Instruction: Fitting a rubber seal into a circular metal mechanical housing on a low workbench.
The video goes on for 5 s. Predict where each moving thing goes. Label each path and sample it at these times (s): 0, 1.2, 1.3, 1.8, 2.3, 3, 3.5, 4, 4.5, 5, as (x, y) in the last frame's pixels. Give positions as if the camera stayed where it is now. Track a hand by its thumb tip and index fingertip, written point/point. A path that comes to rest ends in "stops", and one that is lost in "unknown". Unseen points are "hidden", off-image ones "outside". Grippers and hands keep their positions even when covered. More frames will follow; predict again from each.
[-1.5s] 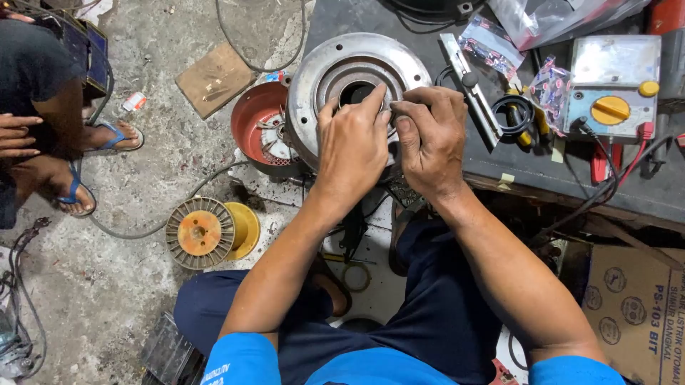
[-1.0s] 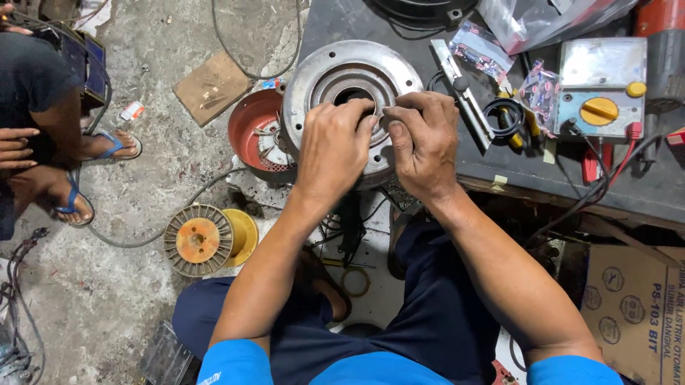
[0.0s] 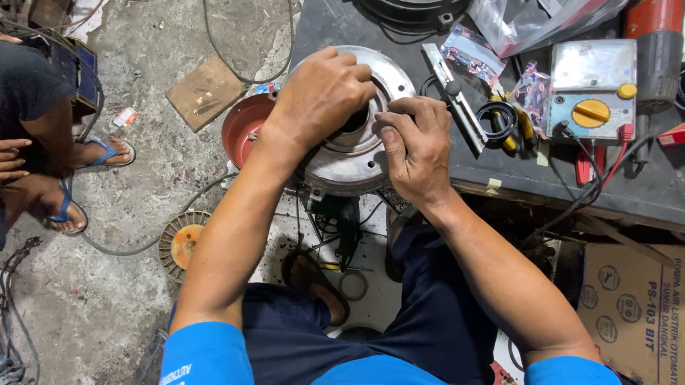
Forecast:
left hand: (362, 88)/(355, 95) (335, 98)/(329, 95) (337, 98)/(329, 98) (329, 109)/(335, 95) (365, 128)/(370, 118) (363, 129)/(368, 120) (364, 132)/(368, 122) (359, 131)/(365, 101) (359, 135)/(366, 122) (352, 137)/(359, 128)

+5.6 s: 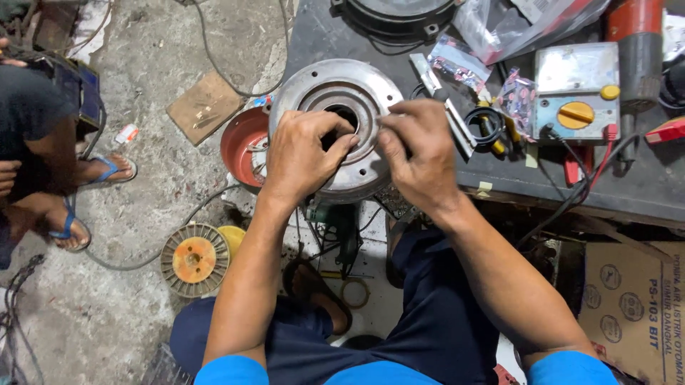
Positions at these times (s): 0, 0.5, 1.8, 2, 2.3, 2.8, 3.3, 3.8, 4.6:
black rubber seal ring: (484, 126) (484, 126) (484, 126) (484, 126) (484, 126) (483, 128) (478, 117) (427, 130) (489, 116)
translucent plastic bag with parts: (524, 24) (504, 33) (499, 52) stops
left hand: (349, 142)/(350, 137) (354, 145)/(350, 139) (365, 142)/(351, 132) (395, 162)/(364, 127) (404, 178)/(369, 130) (400, 176)/(369, 134) (396, 172)/(364, 133) stops
right hand: (386, 127)/(382, 119) (492, 16)/(521, 11) (558, 176)/(572, 160) (520, 184)/(531, 173) (426, 198)/(430, 184) (487, 151)/(483, 134) (499, 122)/(494, 110) (453, 135)/(444, 128) (507, 115)/(506, 99)

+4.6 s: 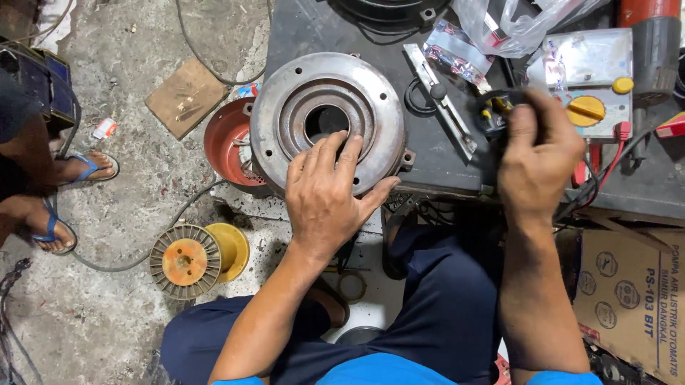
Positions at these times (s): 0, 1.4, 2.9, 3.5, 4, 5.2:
black rubber seal ring: (501, 113) (427, 136) (425, 137) (427, 137) (425, 141) (428, 135)
left hand: (395, 175)/(356, 136) (390, 179)/(347, 135) (406, 168)/(350, 115) (404, 173)/(356, 126) (368, 163)/(344, 131) (329, 113)/(319, 107)
right hand: (521, 110)/(520, 91) (434, 135)/(436, 97) (422, 139)/(426, 108) (421, 139)/(424, 110) (422, 142)/(419, 113) (420, 139)/(422, 107)

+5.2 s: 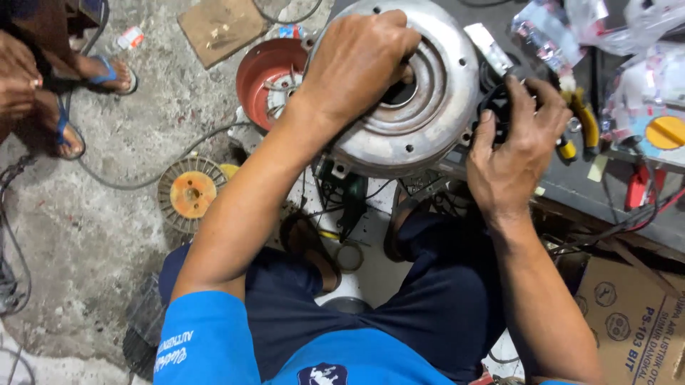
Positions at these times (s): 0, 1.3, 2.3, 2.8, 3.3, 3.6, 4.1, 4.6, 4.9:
black rubber seal ring: (503, 111) (506, 111) (522, 103) stops
translucent plastic bag with parts: (626, 21) (626, 21) (623, 1) outside outside outside stops
left hand: (401, 62)/(393, 52) (380, 58)/(395, 53) (399, 55)/(393, 51) (396, 53)/(392, 49) (418, 81)/(405, 63) (427, 79)/(401, 73) (371, 26)/outside (363, 37)/outside (384, 35)/(399, 23)
right hand: (491, 114)/(507, 78) (493, 116)/(514, 78) (581, 6)/outside unknown

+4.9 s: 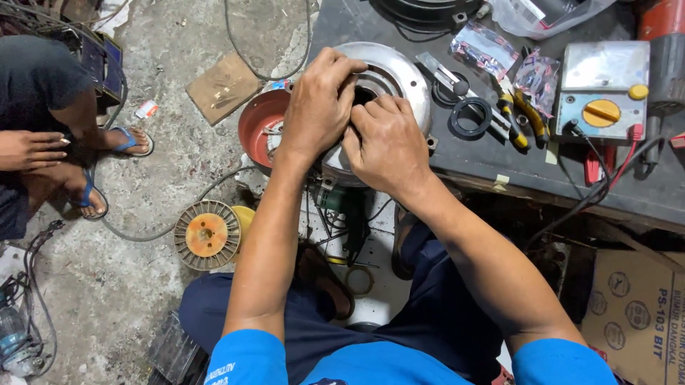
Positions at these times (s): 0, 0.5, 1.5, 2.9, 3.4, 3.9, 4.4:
left hand: (352, 79)/(362, 69) (355, 81)/(361, 76) (357, 85)/(365, 79) (360, 87)/(367, 80) (357, 89)/(367, 80) (361, 85)/(369, 75) (356, 93)/(367, 79)
right hand: (349, 130)/(354, 126) (349, 130)/(354, 127) (362, 124)/(369, 125) (360, 118)/(375, 109) (355, 126)/(367, 128) (354, 124)/(372, 123) (362, 124)/(371, 97)

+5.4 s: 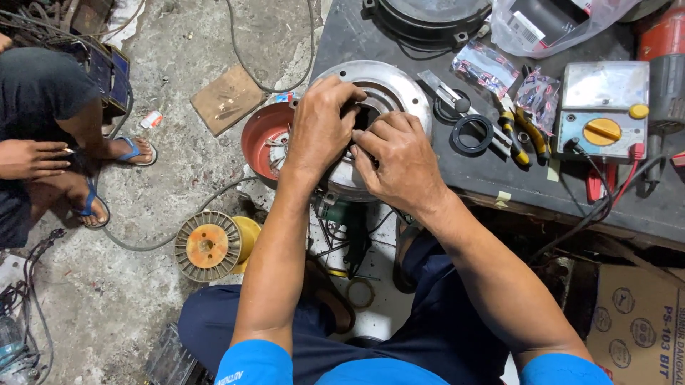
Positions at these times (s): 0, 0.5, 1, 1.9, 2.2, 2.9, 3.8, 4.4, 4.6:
left hand: (351, 110)/(364, 101) (344, 114)/(366, 97) (339, 109)/(367, 96) (343, 113)/(366, 99) (343, 111)/(365, 100) (370, 118)/(362, 108) (352, 117)/(362, 108) (362, 111)/(362, 106) (356, 111)/(362, 105)
right hand: (353, 145)/(352, 140) (353, 148)/(350, 142) (355, 151)/(349, 144) (349, 151)/(358, 150) (347, 151)/(357, 149) (355, 144)/(367, 143) (361, 144)/(368, 144) (359, 145)/(366, 141) (356, 146)/(362, 141)

